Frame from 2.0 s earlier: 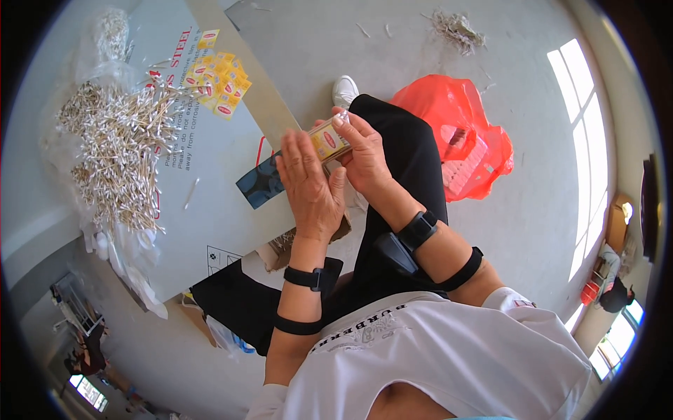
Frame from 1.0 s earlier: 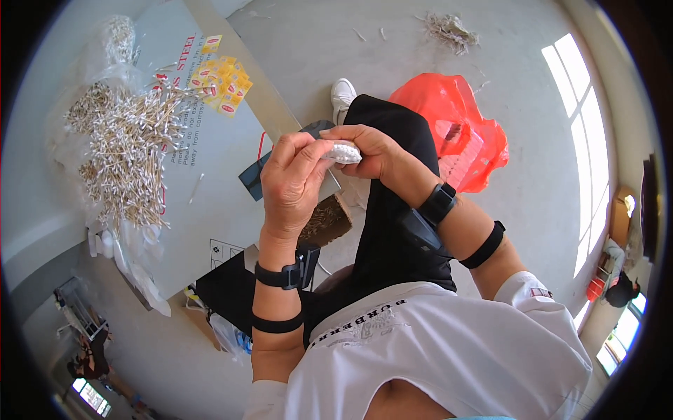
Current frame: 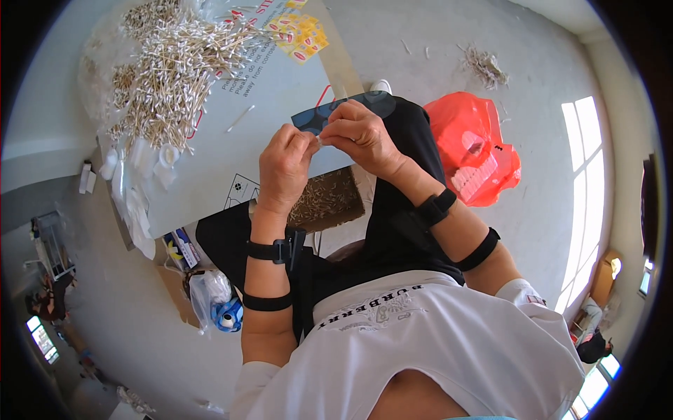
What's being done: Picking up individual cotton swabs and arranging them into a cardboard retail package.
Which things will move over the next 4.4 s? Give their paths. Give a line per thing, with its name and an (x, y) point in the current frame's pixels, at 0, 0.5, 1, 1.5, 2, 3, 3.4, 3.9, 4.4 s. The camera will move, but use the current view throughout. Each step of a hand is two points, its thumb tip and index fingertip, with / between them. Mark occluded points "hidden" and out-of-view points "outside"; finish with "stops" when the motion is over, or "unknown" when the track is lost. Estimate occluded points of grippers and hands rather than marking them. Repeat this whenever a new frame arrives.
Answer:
cotton swab pack with yellow label: (320, 142) (319, 141) (321, 146) (319, 141) (317, 143) (319, 143) (316, 143) (317, 146) (322, 158)
left hand: (311, 144)/(309, 142) (314, 142)/(308, 142) (314, 147)/(306, 145) (310, 137)/(306, 135) (312, 142)/(309, 136) (302, 135)/(304, 133) (296, 138)/(296, 135) (296, 140)/(297, 135) (303, 141)/(300, 140)

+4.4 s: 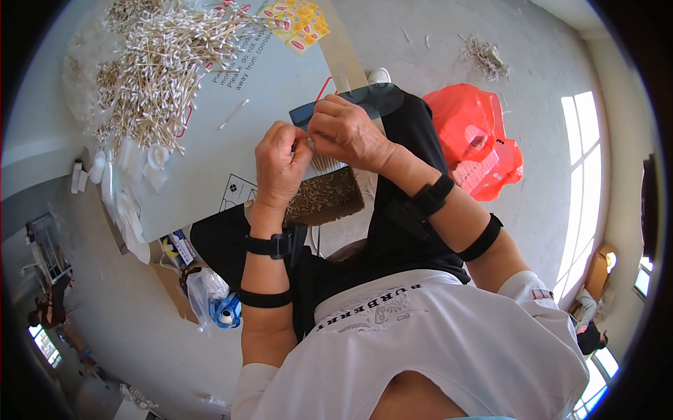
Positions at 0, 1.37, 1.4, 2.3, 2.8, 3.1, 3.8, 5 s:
cotton swab pack with yellow label: (323, 156) (316, 137) (316, 138) (317, 149) (317, 151) (319, 156) (311, 150) (310, 148)
left hand: (302, 138)/(299, 138) (299, 139)/(299, 136) (296, 140)/(296, 137) (314, 156)/(308, 147) (317, 157)/(307, 153) (305, 158)/(306, 157) (302, 161)/(293, 151) (327, 156)/(309, 134)
right hand: (318, 136)/(319, 131) (325, 130)/(329, 127) (325, 130)/(329, 128) (324, 150)/(329, 147) (323, 151)/(328, 148) (326, 153)/(328, 150) (326, 146)/(328, 146) (323, 163)/(315, 148)

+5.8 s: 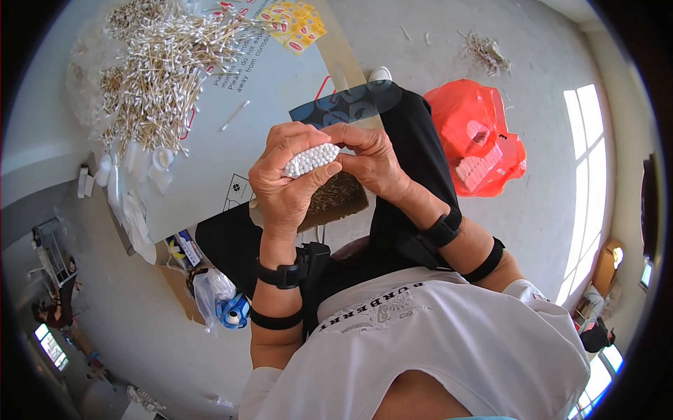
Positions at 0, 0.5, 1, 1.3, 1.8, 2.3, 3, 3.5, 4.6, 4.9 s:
cotton swab pack with yellow label: (312, 159) (313, 158) (316, 145) (318, 151) (326, 143) (328, 142) (333, 152) (331, 157) (332, 148) (333, 151)
left hand: (341, 165)/(325, 142) (342, 165)/(325, 141) (296, 146)/(286, 118) (320, 162)/(316, 138) (328, 149)/(320, 135) (323, 145)/(318, 138) (330, 160)/(326, 144) (326, 161)/(326, 147) (327, 156)/(323, 143) (330, 155)/(328, 145)
right hand: (324, 159)/(315, 144) (325, 162)/(317, 145) (327, 145)/(322, 131) (332, 133)/(322, 135) (341, 148)/(334, 130) (339, 143)/(339, 136) (342, 156)/(343, 141) (345, 161)/(341, 148) (343, 152)/(340, 139) (344, 153)/(339, 141)

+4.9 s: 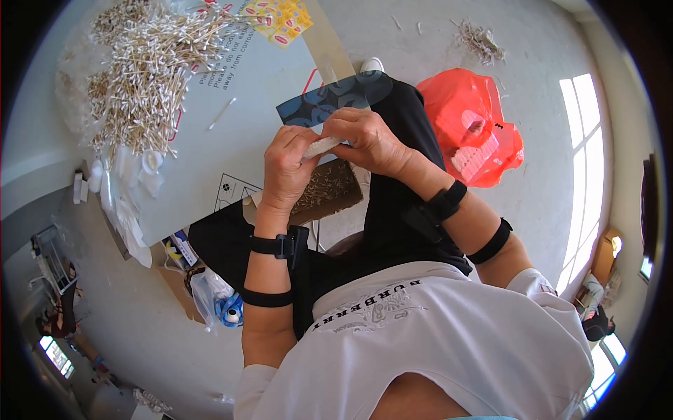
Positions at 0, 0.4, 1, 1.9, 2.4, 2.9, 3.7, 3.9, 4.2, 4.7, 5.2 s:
cotton swab pack with yellow label: (323, 146) (315, 138) (319, 150) (321, 165) (326, 178) (311, 151) (297, 151) (301, 152) (299, 156) (302, 157) (299, 170)
left hand: (320, 150)/(318, 139) (284, 139)/(282, 126) (327, 161)/(308, 143) (318, 175)/(308, 159) (320, 184)/(312, 171) (304, 160)/(297, 149) (299, 159)/(289, 142) (306, 161)/(295, 142) (309, 163)/(296, 148) (311, 165)/(298, 152) (321, 172)/(306, 157)
right hand: (334, 147)/(329, 135) (343, 149)/(331, 135) (327, 166)/(321, 131) (332, 178)/(326, 151) (339, 180)/(333, 164) (326, 155)/(317, 137) (310, 161)/(308, 142) (312, 158)/(308, 138) (313, 160)/(312, 143) (314, 161)/(305, 146) (313, 171)/(302, 151)

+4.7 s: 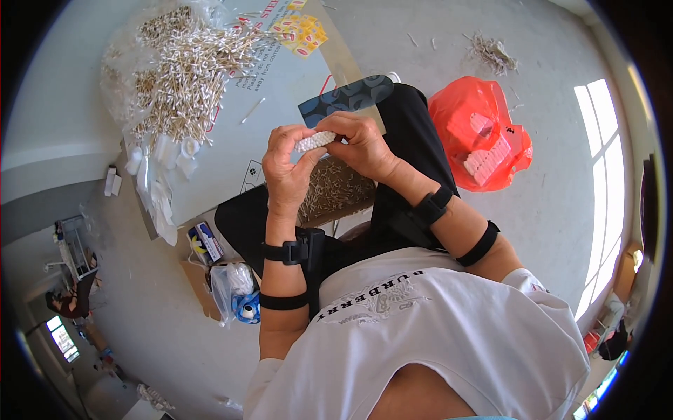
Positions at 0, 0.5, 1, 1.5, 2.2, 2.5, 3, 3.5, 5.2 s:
cotton swab pack with yellow label: (316, 141) (310, 147) (312, 152) (311, 147) (312, 155) (314, 132) (305, 131) (307, 128) (292, 161)
left hand: (323, 147)/(311, 134) (328, 147)/(314, 132) (340, 154)/(323, 132) (316, 159)/(298, 140) (334, 156)/(319, 140) (314, 143)/(300, 127) (304, 141)/(300, 137) (312, 143)/(307, 136) (253, 180)/(255, 184)
right hand: (327, 146)/(318, 132) (323, 150)/(314, 133) (319, 155)/(316, 137) (322, 155)/(314, 134) (320, 155)/(314, 137) (316, 149)/(314, 137) (317, 147)/(317, 141) (319, 153)/(317, 142) (282, 161)/(277, 158)

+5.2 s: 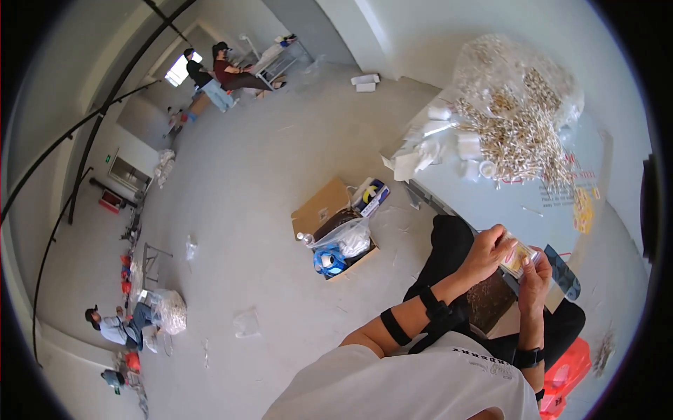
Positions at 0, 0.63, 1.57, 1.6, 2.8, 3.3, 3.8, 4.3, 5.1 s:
cotton swab pack with yellow label: (517, 258) (511, 239) (529, 260) (530, 263) (534, 270) (586, 158) stops
small empty clear plastic bag: (470, 171) (470, 171) (470, 171) (470, 171) (470, 171) (470, 171) (462, 171) (466, 173) (519, 224)
left hand: (514, 241)/(507, 243) (493, 224)/(489, 236) (523, 261)/(520, 243) (525, 264)/(521, 249) (515, 260)/(513, 256) (515, 250)/(515, 248) (456, 174)/(452, 172) (460, 187)/(459, 186) (480, 176)/(480, 172)
right hand: (529, 255)/(524, 249) (522, 234)/(514, 240) (543, 241)/(542, 254) (542, 245)/(542, 256) (537, 270)/(534, 276) (590, 165)/(587, 168) (554, 221)/(551, 219) (520, 229)/(519, 227) (513, 226)/(515, 220)

